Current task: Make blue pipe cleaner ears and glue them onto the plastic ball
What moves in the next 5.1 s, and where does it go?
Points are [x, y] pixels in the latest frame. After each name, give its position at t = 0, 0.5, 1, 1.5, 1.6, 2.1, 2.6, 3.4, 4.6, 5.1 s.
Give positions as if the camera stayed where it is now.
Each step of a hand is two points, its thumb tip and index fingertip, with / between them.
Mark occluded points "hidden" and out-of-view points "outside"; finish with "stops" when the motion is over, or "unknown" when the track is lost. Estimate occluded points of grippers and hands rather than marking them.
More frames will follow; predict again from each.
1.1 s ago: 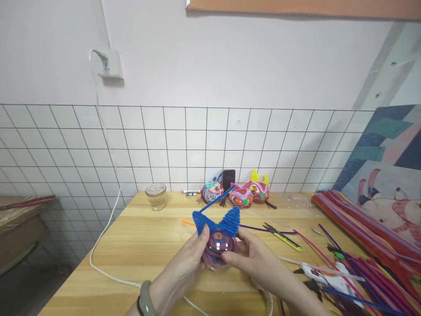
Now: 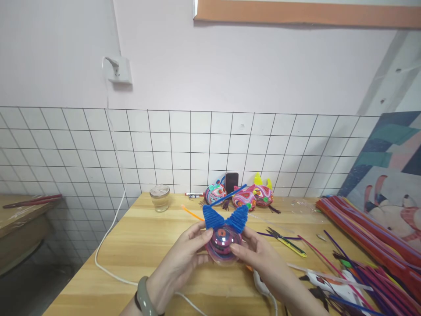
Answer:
clear plastic ball with blue pipe cleaner ears: [224, 239] [224, 239] [224, 238] [201, 216] [199, 214] [197, 212] [197, 212] [198, 213] stops
purple pipe cleaner: [276, 235] [276, 235] [276, 235] [276, 235] [276, 235] [276, 235] [276, 235] [276, 235] [276, 235] [244, 225]
left hand: [214, 229]/[218, 223] [214, 234]/[216, 223] [216, 236]/[219, 222] [203, 219]/[199, 206] [200, 216]/[196, 206] [196, 212]/[194, 206] [196, 212]/[194, 206] [197, 214]/[194, 208] [199, 216]/[195, 208] [201, 217]/[196, 210]
right hand: [233, 245]/[222, 224] [233, 245]/[222, 223] [232, 242]/[222, 223] [223, 258]/[219, 236] [220, 279]/[216, 251] outside/[190, 315] outside [240, 309]/[226, 295] [273, 217]/[269, 220] [243, 226]/[241, 223]

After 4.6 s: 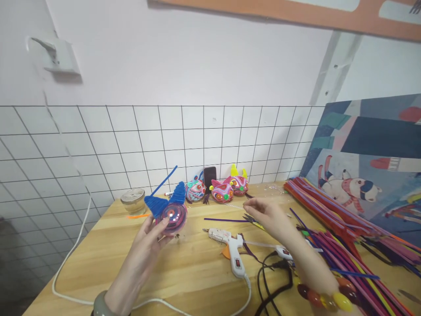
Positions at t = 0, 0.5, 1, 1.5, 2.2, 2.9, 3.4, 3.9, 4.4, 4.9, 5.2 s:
clear plastic ball with blue pipe cleaner ears: [171, 215] [171, 217] [174, 224] [186, 237] [189, 238] [193, 236] [193, 233] [192, 232] [191, 231] [171, 220] [164, 217]
purple pipe cleaner: [234, 220] [219, 218] [235, 208] [192, 235] [198, 232] [216, 224] [218, 227] [219, 227] [217, 224] [194, 278] [195, 291]
left hand: [170, 218]/[168, 209] [172, 218]/[168, 212] [176, 222]/[171, 212] [194, 240]/[188, 218] [196, 244]/[191, 220] [186, 228]/[191, 219] [181, 225]/[187, 215] [180, 223]/[187, 215] [174, 221]/[187, 213] [179, 225]/[171, 209] [173, 221]/[161, 207]
right hand: [244, 206]/[242, 209] [222, 218]/[221, 215] [226, 194]/[227, 200] [211, 228]/[206, 234] [211, 228]/[209, 234] [212, 223]/[208, 226] [208, 222]/[207, 227] [206, 221]/[205, 226] [205, 222]/[202, 227] [209, 273]/[201, 283] [178, 305]/[173, 305]

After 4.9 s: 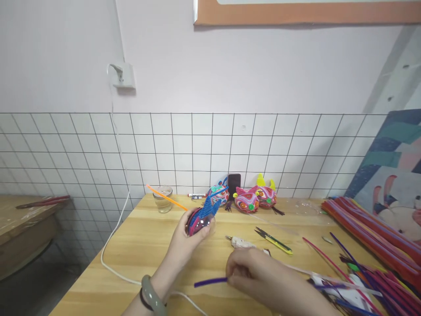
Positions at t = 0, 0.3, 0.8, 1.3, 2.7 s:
clear plastic ball with blue pipe cleaner ears: [200, 219] [193, 216] [184, 207] [184, 209] [187, 211]
purple pipe cleaner: [222, 280] [221, 293] [220, 314] outside hidden
white hot glue gun with orange trigger: [245, 245] [245, 245] [245, 245] [255, 259] [235, 251]
left hand: [209, 225]/[199, 209] [202, 220]/[190, 206] [190, 209]/[176, 195] [192, 210]/[178, 196] [192, 212]/[183, 199]
right hand: [238, 279]/[229, 287] [201, 304]/[196, 303] [264, 261]/[266, 276] [260, 281]/[267, 287] [241, 258]/[246, 273]

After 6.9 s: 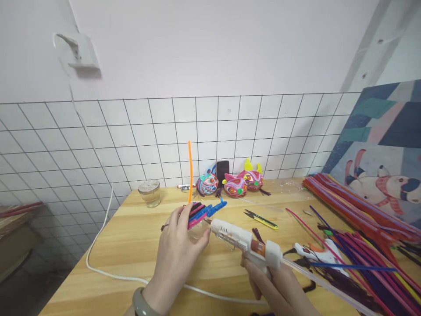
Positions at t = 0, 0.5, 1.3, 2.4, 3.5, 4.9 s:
clear plastic ball with blue pipe cleaner ears: [197, 221] [197, 222] [197, 222] [198, 221] [199, 218] [179, 205]
white hot glue gun with orange trigger: [248, 244] [248, 245] [249, 242] [252, 239] [256, 238] [229, 217]
left hand: [203, 228]/[194, 205] [203, 228]/[195, 204] [204, 227]/[195, 204] [206, 224]/[195, 203] [206, 223]/[194, 204] [181, 204]/[173, 196]
right hand: [244, 259]/[246, 274] [245, 260]/[249, 282] [245, 258]/[255, 284] [250, 257]/[257, 280] [252, 254]/[263, 288] [225, 215]/[221, 220]

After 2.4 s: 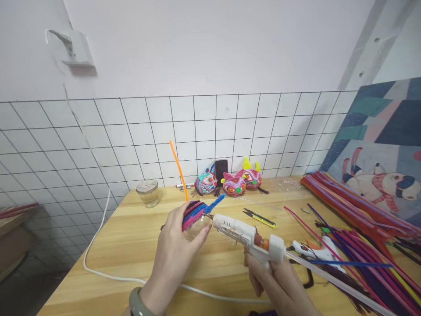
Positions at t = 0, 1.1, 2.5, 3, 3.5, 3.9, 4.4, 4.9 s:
clear plastic ball with blue pipe cleaner ears: [197, 220] [197, 218] [177, 205] [180, 208] [187, 214] [205, 227] [211, 233] [211, 233]
purple pipe cleaner: [262, 313] [262, 313] [262, 313] outside [228, 290] [270, 249] [290, 243] [286, 242]
white hot glue gun with orange trigger: [250, 239] [254, 238] [227, 217] [219, 215] stops
left hand: [204, 224]/[193, 203] [205, 223]/[193, 204] [179, 204]/[171, 196] [182, 206]/[174, 196] [194, 215]/[182, 199] [215, 233]/[203, 208] [221, 239]/[211, 213] [224, 240]/[214, 214]
right hand: [249, 256]/[255, 279] [250, 253]/[262, 287] [223, 214]/[220, 219] outside [218, 297]/[208, 305] [234, 234]/[230, 248] [233, 230]/[227, 235] [232, 232]/[225, 238]

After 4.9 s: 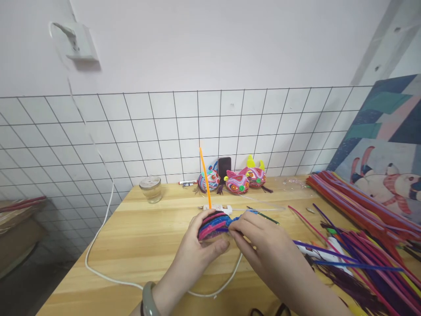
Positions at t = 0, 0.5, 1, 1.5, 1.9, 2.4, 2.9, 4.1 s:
purple pipe cleaner: [295, 242] [295, 243] [294, 243] [265, 238] [267, 241] [250, 233] [249, 230] [250, 234]
left hand: [228, 238]/[218, 211] [217, 225]/[217, 210] [218, 228]/[217, 212] [210, 219]/[210, 208] [208, 218]/[209, 207] [210, 219]/[212, 208] [212, 220]/[216, 210] [204, 215]/[216, 208]

